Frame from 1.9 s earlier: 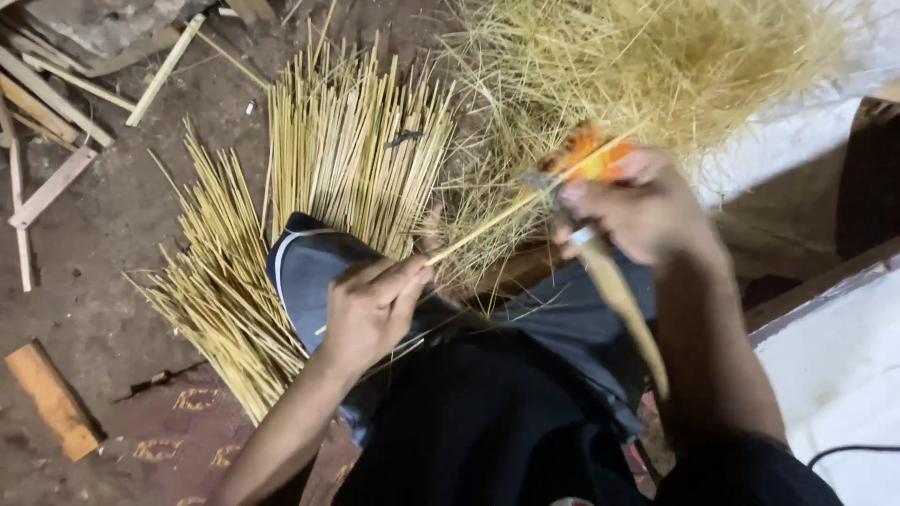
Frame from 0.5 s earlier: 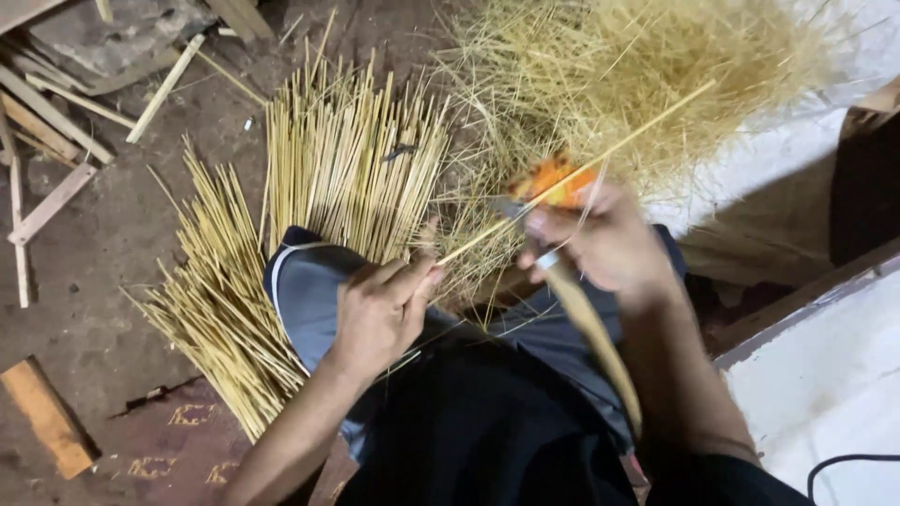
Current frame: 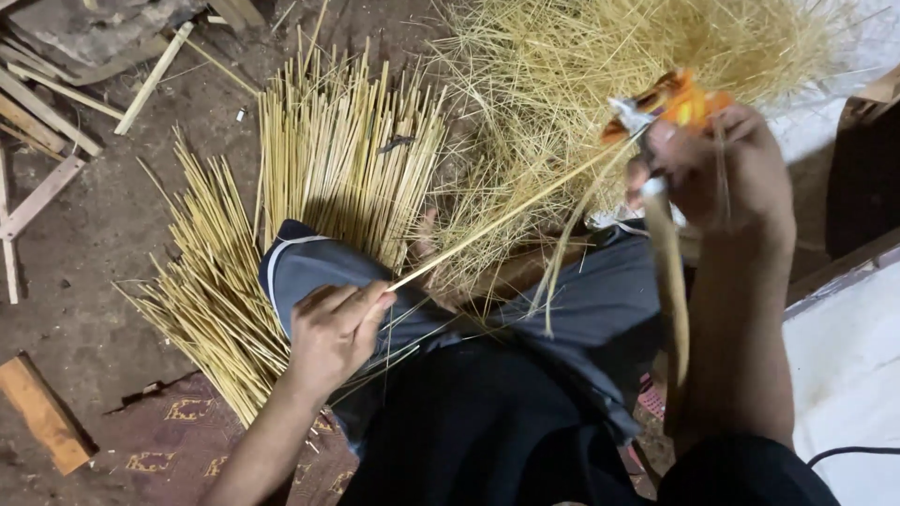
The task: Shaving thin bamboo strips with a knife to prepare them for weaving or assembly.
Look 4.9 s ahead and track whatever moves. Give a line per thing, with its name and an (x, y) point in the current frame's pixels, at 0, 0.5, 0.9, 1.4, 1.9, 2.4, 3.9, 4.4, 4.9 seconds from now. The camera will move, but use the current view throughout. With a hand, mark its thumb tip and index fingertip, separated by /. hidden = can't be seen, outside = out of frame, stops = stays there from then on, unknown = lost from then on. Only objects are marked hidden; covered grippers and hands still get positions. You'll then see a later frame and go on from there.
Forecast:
knife with long wooden handle: (667, 253) (414, 292) (347, 310) (341, 241) (502, 270) (522, 282) (557, 337) (564, 330) (615, 297)
thin bamboo strip: (509, 214) (227, 227) hidden hidden hidden hidden hidden hidden hidden
thin bamboo strip: hidden hidden hidden hidden hidden hidden (535, 209) (549, 182) (496, 185)
left hand: (381, 297)/(387, 280) (271, 331)/(272, 323) (253, 374)/(258, 371) (241, 307)/(232, 298) (357, 171)/(354, 169) (346, 157)/(342, 157) (448, 277)/(461, 275) (442, 279)/(457, 274) (422, 286)/(438, 284)
right hand: (671, 132)/(655, 116) (320, 235)/(326, 232) (234, 295)/(243, 291) (255, 191)/(264, 188) (439, 182)/(446, 195) (472, 191)/(472, 205) (497, 252)/(491, 240) (512, 234)/(508, 223) (584, 185)/(583, 169)

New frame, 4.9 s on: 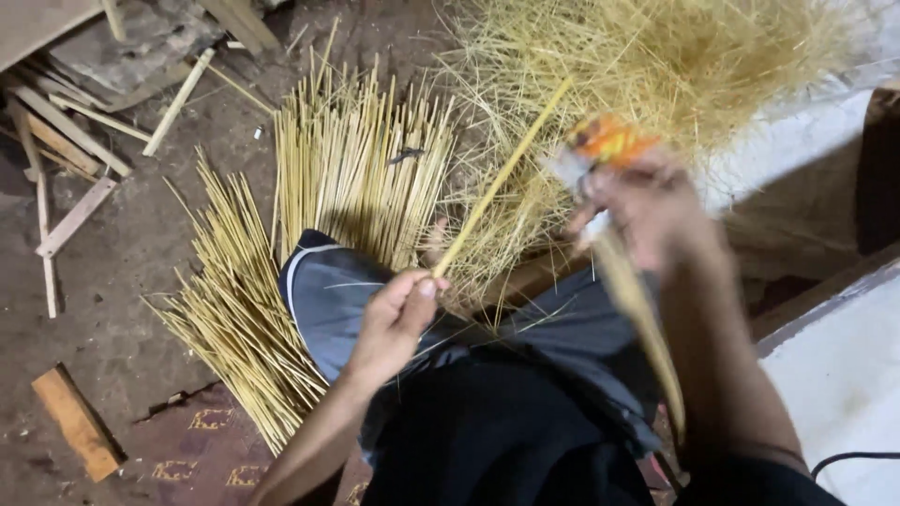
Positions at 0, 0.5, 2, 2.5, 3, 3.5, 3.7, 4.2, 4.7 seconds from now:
knife with long wooden handle: (629, 288) (570, 333) (678, 259) (650, 254) (558, 319) (566, 332) (626, 286) (636, 280) (647, 263)
thin bamboo strip: (502, 180) (555, 172) (519, 208) (515, 206) (371, 247) (553, 195) (535, 215) stops
left hand: (431, 285)/(448, 282) (458, 274)/(480, 283) (407, 289)/(417, 283) (420, 297)/(434, 292) (445, 225)/(453, 222) (453, 270)/(459, 262) (435, 288)/(445, 277) (437, 294)/(447, 286) (436, 308)/(448, 312)
right hand: (591, 175)/(589, 159) (507, 251)/(491, 240) (662, 134)/(653, 136) (643, 139)/(647, 151) (514, 219)/(510, 203) (514, 238)/(502, 227) (583, 193)/(579, 185) (591, 185)/(581, 173) (624, 177)/(611, 170)

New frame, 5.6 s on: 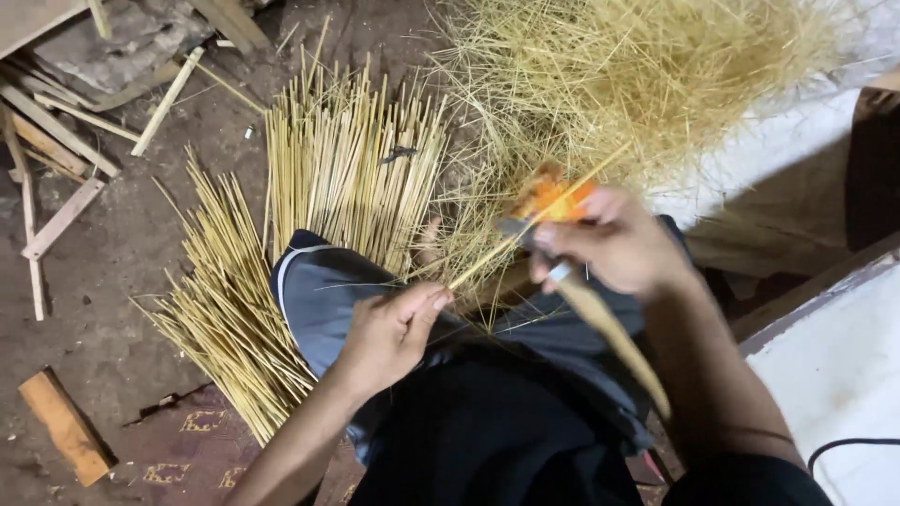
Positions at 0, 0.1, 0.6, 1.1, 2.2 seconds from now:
knife with long wooden handle: (593, 312) (628, 277) (565, 322) (596, 302) (666, 258)
thin bamboo strip: (534, 221) (528, 218) (376, 241) (553, 187) (522, 179)
left hand: (440, 299)/(449, 297) (427, 301)/(437, 300) (448, 213)/(455, 196) (443, 272)/(451, 265) (407, 283)/(416, 271)
right hand: (542, 232)/(529, 222) (592, 182)/(583, 171) (525, 220)/(517, 212) (554, 194)/(549, 197) (642, 140)/(652, 136)

